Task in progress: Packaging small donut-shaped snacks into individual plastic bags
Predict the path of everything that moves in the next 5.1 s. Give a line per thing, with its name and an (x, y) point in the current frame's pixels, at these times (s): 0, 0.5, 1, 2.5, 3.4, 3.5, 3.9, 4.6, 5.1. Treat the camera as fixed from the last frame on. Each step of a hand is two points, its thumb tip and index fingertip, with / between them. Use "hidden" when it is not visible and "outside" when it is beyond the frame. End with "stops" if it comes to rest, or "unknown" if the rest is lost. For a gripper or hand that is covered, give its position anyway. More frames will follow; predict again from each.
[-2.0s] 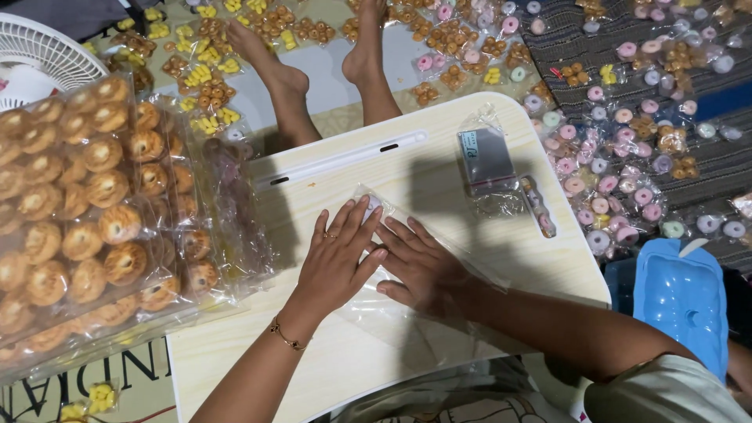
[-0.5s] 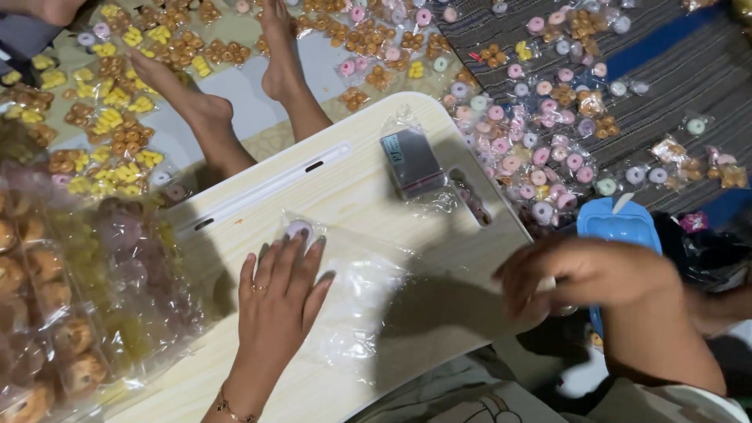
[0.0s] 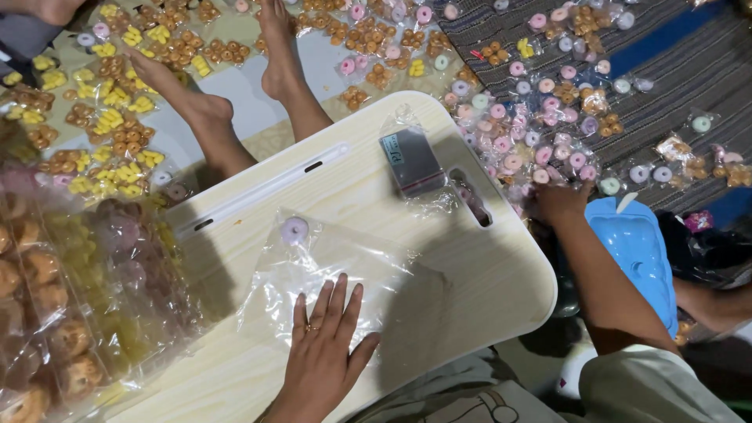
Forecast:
wrapped lavender donut snack: hidden hidden (534, 192) (422, 284) (286, 218) (271, 213) (236, 233) (246, 196) (241, 204)
left hand: (378, 341)/(360, 289) (382, 344)/(367, 292) (376, 339)/(356, 292) (345, 316)/(344, 282) (235, 240)/(256, 184) (196, 243)/(229, 187) (182, 240)/(197, 201) (253, 230)/(248, 186) (244, 233)/(238, 187)
right hand: (533, 199)/(537, 188) (542, 193)/(541, 187) (538, 200)/(542, 182) (441, 299)/(438, 294) (310, 185)/(317, 172) (301, 175)/(313, 158) (263, 201)/(270, 186) (276, 182)/(272, 146) (253, 217)/(256, 179)

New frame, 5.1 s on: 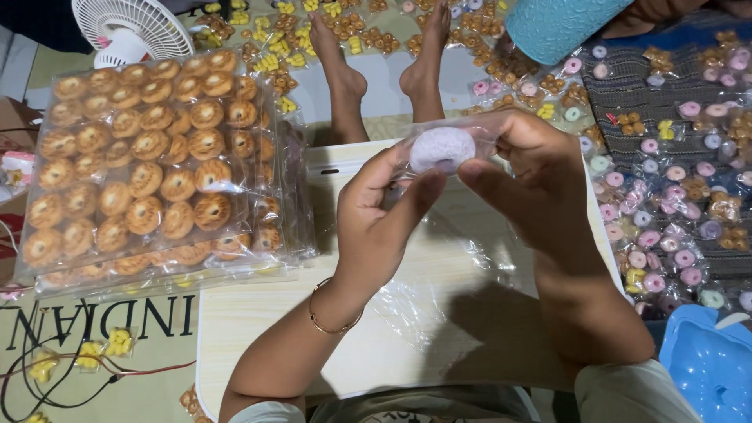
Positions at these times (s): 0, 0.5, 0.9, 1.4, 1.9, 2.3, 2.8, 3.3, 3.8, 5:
wrapped lavender donut snack: (442, 152) (441, 152) (439, 150) (447, 175) (431, 178) (430, 148) (427, 155) (446, 163) (438, 153) (443, 177)
left hand: (437, 174)/(436, 139) (435, 173)/(433, 140) (430, 173)/(430, 136) (437, 194)/(427, 165) (425, 184)/(423, 170) (422, 175)/(412, 140) (415, 172)/(408, 146) (435, 180)/(430, 149) (431, 170)/(420, 132) (431, 188)/(430, 167)
right hand: (462, 162)/(457, 138) (464, 161)/(455, 134) (473, 163)/(455, 136) (461, 187)/(463, 154) (443, 188)/(452, 170) (447, 161)/(448, 139) (445, 174)/(441, 126) (449, 173)/(450, 146) (454, 161)/(455, 139) (454, 188)/(457, 161)

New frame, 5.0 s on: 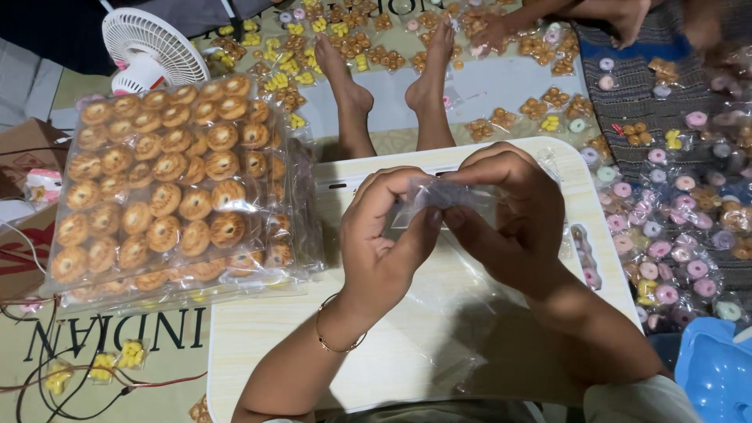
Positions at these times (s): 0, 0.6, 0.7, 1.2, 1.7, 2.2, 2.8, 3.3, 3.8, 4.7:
wrapped lavender donut snack: (442, 196) (438, 173) (438, 178) (446, 197) (442, 171) (447, 177) (450, 196) (434, 161) (435, 158) (472, 296)
left hand: (430, 207)/(430, 186) (422, 192)/(418, 168) (423, 193)/(419, 171) (434, 207)/(429, 188) (433, 192)/(419, 164) (435, 197)/(425, 170) (438, 209)/(432, 186) (420, 181)/(408, 154) (416, 186)/(409, 151) (453, 325)/(457, 289)
right hand: (453, 207)/(455, 181) (454, 193)/(456, 149) (450, 194)/(450, 151) (455, 201)/(460, 182) (465, 181)/(464, 148) (455, 189)/(457, 163) (459, 203)/(462, 182) (452, 174)/(447, 139) (467, 173)/(476, 134) (503, 284)/(486, 273)

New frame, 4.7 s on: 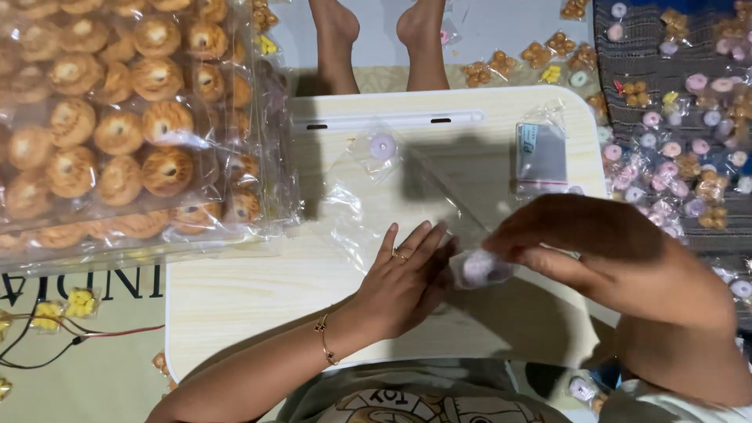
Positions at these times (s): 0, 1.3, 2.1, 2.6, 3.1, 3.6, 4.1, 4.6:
large clear plastic bag: (405, 217) (413, 219) (418, 217) (439, 228) (446, 230) (454, 236) stops
small wrapped lavender donut snack: (382, 147) (382, 147) (365, 146) (405, 150) (407, 153) (417, 161) (425, 157) (425, 157)
wrapped lavender donut snack: (478, 267) (447, 260) (410, 235) (431, 247) (414, 228) (407, 217) (395, 210) (389, 193)
left hand: (443, 289)/(450, 252) (429, 270)/(426, 213) (416, 260)/(410, 207) (400, 256)/(385, 202) (405, 256)/(382, 194) (404, 253)/(385, 198) stops
right hand: (516, 256)/(495, 241) (443, 295)/(442, 268) (411, 264)/(393, 246) (447, 278)/(434, 252) (422, 235)/(407, 219) (413, 236)/(399, 222) (412, 240)/(394, 228) (404, 244)/(394, 213)

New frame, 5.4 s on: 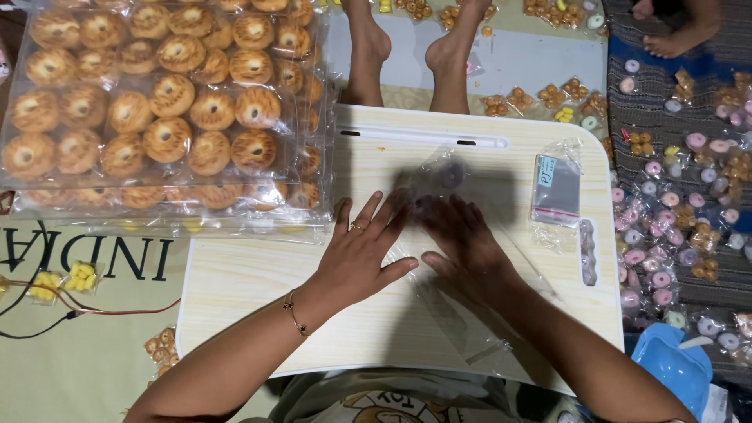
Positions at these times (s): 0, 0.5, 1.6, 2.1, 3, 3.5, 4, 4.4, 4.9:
left hand: (418, 265)/(408, 214) (417, 264)/(406, 212) (411, 258)/(416, 218) (411, 257)/(414, 218) (408, 255)/(415, 211) (407, 254)/(413, 211) (405, 247)/(411, 209) stops
right hand: (424, 258)/(421, 214) (421, 259)/(415, 213) (426, 248)/(424, 213) (444, 267)/(439, 224) (517, 301)/(494, 280) (539, 312)/(503, 268) (442, 261)/(441, 230) (429, 239)/(422, 209) (427, 243)/(419, 209)

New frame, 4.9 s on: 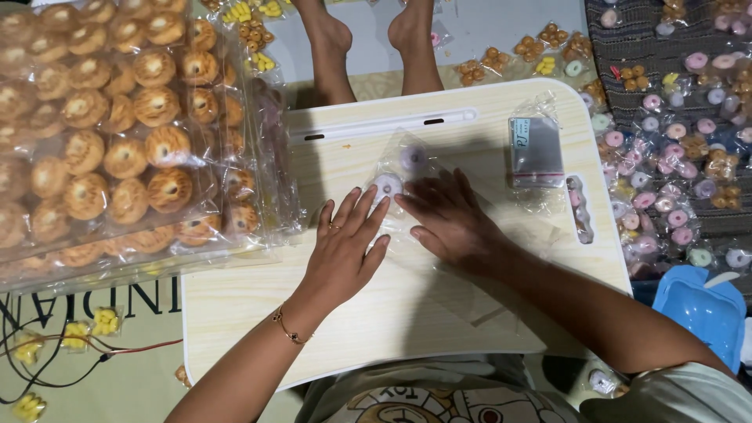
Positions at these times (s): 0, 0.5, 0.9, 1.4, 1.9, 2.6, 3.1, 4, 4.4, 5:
large clear plastic bag: (452, 230) (452, 230) (454, 230) (454, 229) (453, 232) (455, 231) (465, 231) (471, 232) stops
right hand: (412, 230)/(396, 199) (413, 232)/(402, 198) (413, 224)/(416, 180) (414, 225)/(402, 201) (411, 233)/(398, 211) (409, 235)/(395, 210) (439, 258)/(418, 219) (736, 193)/(737, 178) (609, 209)/(618, 193) (676, 161)/(685, 147)

